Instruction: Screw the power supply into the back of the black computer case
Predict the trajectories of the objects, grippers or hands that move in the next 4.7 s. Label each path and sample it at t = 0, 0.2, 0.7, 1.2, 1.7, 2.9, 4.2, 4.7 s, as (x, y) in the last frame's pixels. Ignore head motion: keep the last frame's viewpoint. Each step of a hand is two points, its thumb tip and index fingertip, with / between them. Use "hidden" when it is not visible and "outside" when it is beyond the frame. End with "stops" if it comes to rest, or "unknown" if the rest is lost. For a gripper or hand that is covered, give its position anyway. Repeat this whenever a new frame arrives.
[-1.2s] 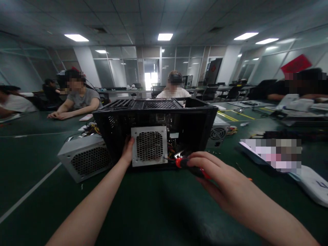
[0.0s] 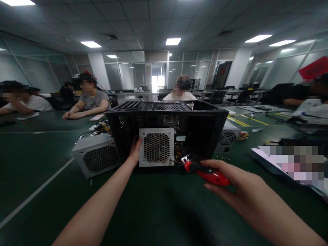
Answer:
red and black screwdriver: (199, 169) (203, 164) (196, 171) (205, 168) (197, 174) (156, 186) stops
right hand: (208, 179)/(201, 164) (209, 162)/(217, 162) (210, 183)/(196, 173) (213, 173)/(217, 162) (210, 192)/(201, 174) (166, 207)/(159, 195) (166, 208)/(161, 195) (164, 206)/(160, 194)

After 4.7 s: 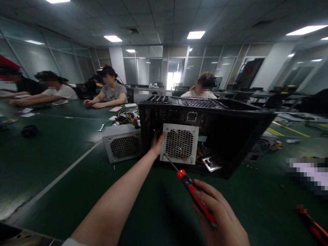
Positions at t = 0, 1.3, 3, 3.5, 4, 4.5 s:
red and black screwdriver: (188, 183) (189, 185) (178, 179) (183, 178) (172, 182) (186, 181)
right hand: (197, 203)/(192, 191) (200, 208)/(195, 194) (192, 205)/(173, 188) (180, 188)/(188, 181) (181, 203)/(168, 188) (186, 188)/(188, 178)

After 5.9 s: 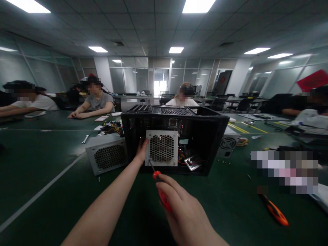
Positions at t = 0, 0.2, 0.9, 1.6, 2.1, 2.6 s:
red and black screwdriver: (158, 182) (160, 177) (176, 136) (169, 134) stops
right hand: (169, 201)/(155, 185) (166, 193)/(156, 180) (184, 135)/(190, 128) (174, 136)/(180, 128) stops

